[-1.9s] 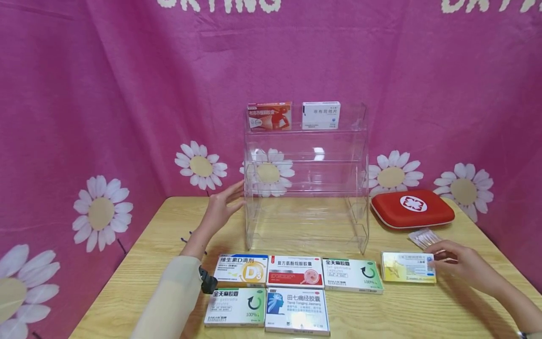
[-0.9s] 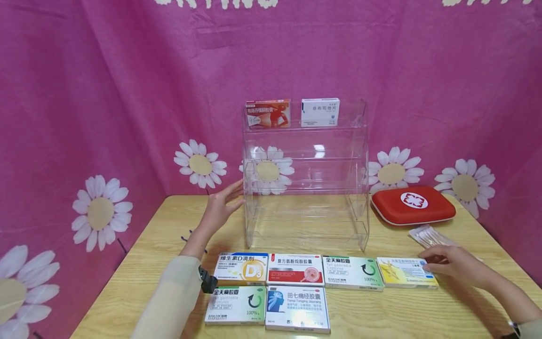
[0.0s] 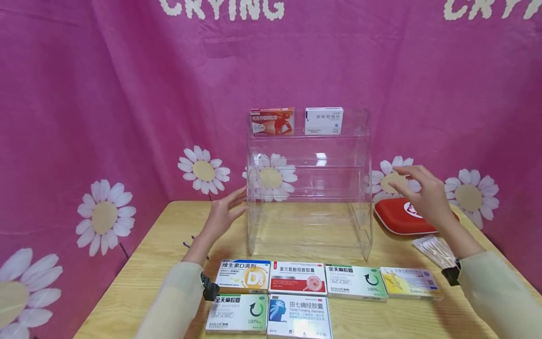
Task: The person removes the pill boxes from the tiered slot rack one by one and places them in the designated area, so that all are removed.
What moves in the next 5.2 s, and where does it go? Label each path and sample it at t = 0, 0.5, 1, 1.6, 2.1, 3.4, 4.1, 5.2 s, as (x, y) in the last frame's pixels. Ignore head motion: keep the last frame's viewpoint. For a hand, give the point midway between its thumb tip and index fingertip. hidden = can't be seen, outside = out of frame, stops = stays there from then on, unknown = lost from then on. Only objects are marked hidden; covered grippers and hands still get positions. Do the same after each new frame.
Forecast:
white pill box with blue logo: (324, 121) (324, 121) (323, 123) (324, 117) (332, 107) (360, 246) (365, 312) (362, 318)
right hand: (391, 177) (356, 126) (335, 118) (337, 114) (346, 107) (374, 238) (379, 294) (370, 304)

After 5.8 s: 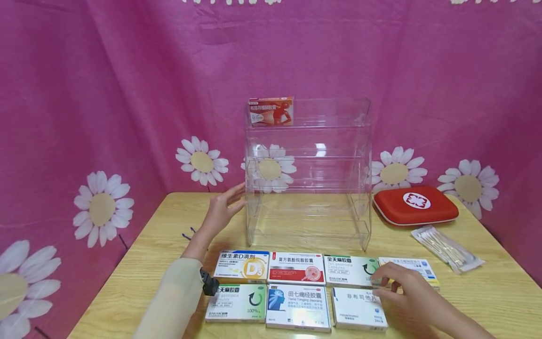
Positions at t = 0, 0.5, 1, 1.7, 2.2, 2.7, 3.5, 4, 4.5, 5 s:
red-orange ibuprofen box: (271, 112) (271, 112) (271, 112) (271, 114) (277, 107) (298, 101) (363, 167) (393, 227) (412, 272) (422, 301)
right hand: (369, 281) (351, 211) (319, 145) (288, 110) (297, 105) (322, 103) (389, 168) (419, 224) (434, 262) (441, 284)

